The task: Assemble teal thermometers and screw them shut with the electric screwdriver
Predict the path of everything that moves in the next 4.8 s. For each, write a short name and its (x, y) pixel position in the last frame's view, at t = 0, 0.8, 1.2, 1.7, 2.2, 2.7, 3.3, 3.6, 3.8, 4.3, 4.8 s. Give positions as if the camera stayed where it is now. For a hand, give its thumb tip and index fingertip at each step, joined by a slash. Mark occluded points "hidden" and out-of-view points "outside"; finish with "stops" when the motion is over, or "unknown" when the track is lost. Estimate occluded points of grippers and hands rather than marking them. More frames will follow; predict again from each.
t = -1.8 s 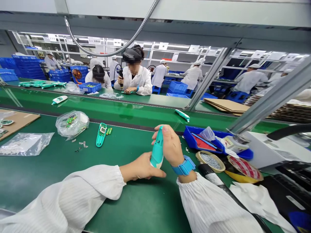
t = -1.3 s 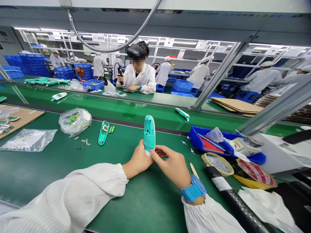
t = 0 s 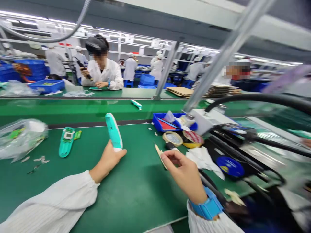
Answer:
teal thermometer body with white tip: (115, 135) (123, 142) (127, 149) (116, 137) (116, 135) (103, 138) (106, 161) (110, 157) (113, 154) (112, 155) (107, 159)
white thermometer front cover: (120, 134) (125, 143) (132, 149) (128, 140) (124, 132) (125, 135) (126, 138) stops
left hand: (128, 150)/(119, 147) (134, 161)/(126, 152) (136, 168)/(136, 157) (132, 148)/(126, 144) (126, 149)/(123, 144) (112, 138)/(108, 130) (112, 137)/(110, 129) (107, 135)/(108, 128) (109, 137)/(115, 135) (112, 139)/(117, 138) (115, 145)/(116, 141)
right hand: (165, 152)/(165, 156) (209, 171)/(203, 164) (126, 127)/(121, 128) (114, 111)/(109, 119) (114, 112)/(116, 118) (124, 133)/(122, 134) (107, 152)/(106, 157) (106, 159)/(108, 158) (108, 156)/(110, 155) (108, 158)/(109, 157) (115, 149)/(118, 153)

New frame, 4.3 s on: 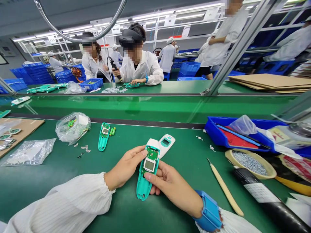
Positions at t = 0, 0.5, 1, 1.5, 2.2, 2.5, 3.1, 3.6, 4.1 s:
teal thermometer body with white tip: (148, 170) (141, 172) (147, 163) (150, 163) (152, 176) (162, 199) (160, 193) stops
wooden-handled pick tool: (225, 188) (225, 188) (225, 188) (225, 188) (225, 188) (225, 188) (208, 197) (234, 209) (204, 205)
left hand: (150, 150)/(155, 147) (152, 158)/(152, 151) (154, 166)/(155, 152) (154, 168)/(155, 150) (161, 188)/(159, 163) (165, 210)/(171, 188) (160, 207)/(165, 201) (159, 205)/(165, 204) (159, 204)/(166, 203)
right hand: (143, 172)/(143, 168) (153, 164)/(156, 169) (154, 163)/(155, 167) (156, 164)/(158, 167) (175, 172)/(172, 172) (236, 191)/(211, 177) (221, 198)/(211, 196) (215, 209)/(211, 204) (192, 206)/(188, 206)

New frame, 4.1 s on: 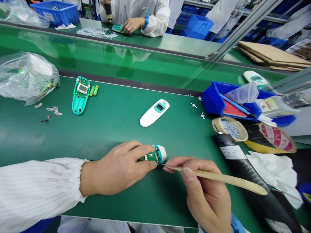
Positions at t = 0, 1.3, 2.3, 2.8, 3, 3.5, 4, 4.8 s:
wooden-handled pick tool: hidden (216, 179) (202, 190) (201, 186) (199, 181) (202, 192) (221, 183) (206, 161)
left hand: (149, 167)/(155, 165) (146, 167)/(154, 165) (147, 167)/(152, 154) (147, 166)/(150, 154) (147, 166)/(149, 155) (147, 167)/(151, 152) (148, 167)/(151, 154) (149, 166)/(149, 156)
right hand: (187, 170)/(184, 170) (184, 169)/(178, 167) (176, 171)/(171, 168) (175, 170)/(170, 169) (175, 168)/(170, 167) (168, 167)/(161, 165) (186, 166)/(181, 162) (178, 157)/(179, 158)

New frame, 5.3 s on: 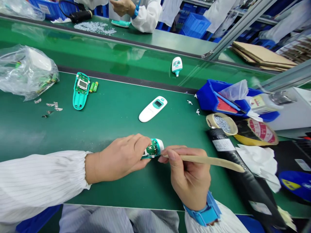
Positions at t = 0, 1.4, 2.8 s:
teal thermometer body with white tip: (150, 150) (149, 149) (116, 130)
wooden-handled pick tool: (204, 160) (194, 144) (212, 145)
left hand: (148, 158)/(148, 149) (149, 156)/(149, 149) (133, 130)/(122, 127)
right hand: (169, 152)/(172, 154) (169, 140)/(167, 142) (143, 105)/(159, 93)

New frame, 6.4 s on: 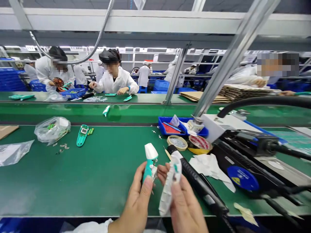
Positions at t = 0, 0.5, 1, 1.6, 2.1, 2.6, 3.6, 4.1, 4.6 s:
teal thermometer body with white tip: (149, 170) (137, 165) (142, 179) (129, 152) (124, 151) (127, 152) (130, 147) (128, 145) (137, 148)
white thermometer front cover: (170, 186) (144, 165) (148, 182) (132, 152) (123, 152) (127, 153) (128, 148) (125, 146) hidden
black electric screwdriver: (197, 179) (197, 179) (197, 179) (197, 179) (197, 179) (197, 179) (197, 179) (199, 182) (238, 155)
left hand: (149, 173)/(149, 164) (132, 171)/(135, 159) (148, 194)/(144, 167) (137, 161)/(136, 153) (130, 144)/(130, 152) (134, 153)/(134, 150) (129, 157)/(129, 146) (134, 147)/(135, 147) (143, 153)/(145, 150)
right hand: (179, 183)/(171, 166) (137, 169)/(140, 159) (158, 149)/(145, 149) (138, 124)/(129, 129) (135, 129)/(128, 132) (135, 131)/(130, 133) (135, 133)/(135, 131) (204, 170)/(184, 167) (204, 144)/(210, 132)

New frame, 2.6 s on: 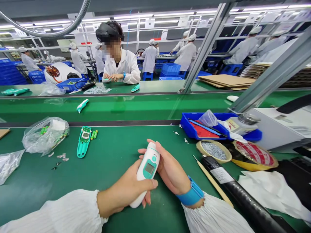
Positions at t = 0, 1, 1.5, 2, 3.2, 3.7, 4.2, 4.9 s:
teal thermometer body with white tip: (145, 173) (150, 168) (147, 164) (161, 167) (147, 161) (147, 159) (148, 159) (154, 163)
white thermometer front cover: (145, 175) (148, 170) (142, 165) hidden hidden hidden hidden hidden
black electric screwdriver: (238, 194) (238, 194) (265, 225) outside (283, 191) (266, 188) (263, 193) (247, 192)
left hand: (158, 181)/(154, 168) (150, 183)/(148, 163) (157, 169)/(157, 164) (172, 180)/(172, 169) (164, 163)/(160, 163) (165, 165)/(158, 160) (165, 159)/(161, 163) (156, 151)/(161, 168)
right hand: (156, 141)/(146, 140) (160, 149)/(156, 141) (282, 211)/(238, 198) outside outside/(310, 169) outside/(286, 165) (309, 200)/(285, 172) (248, 186)/(235, 171)

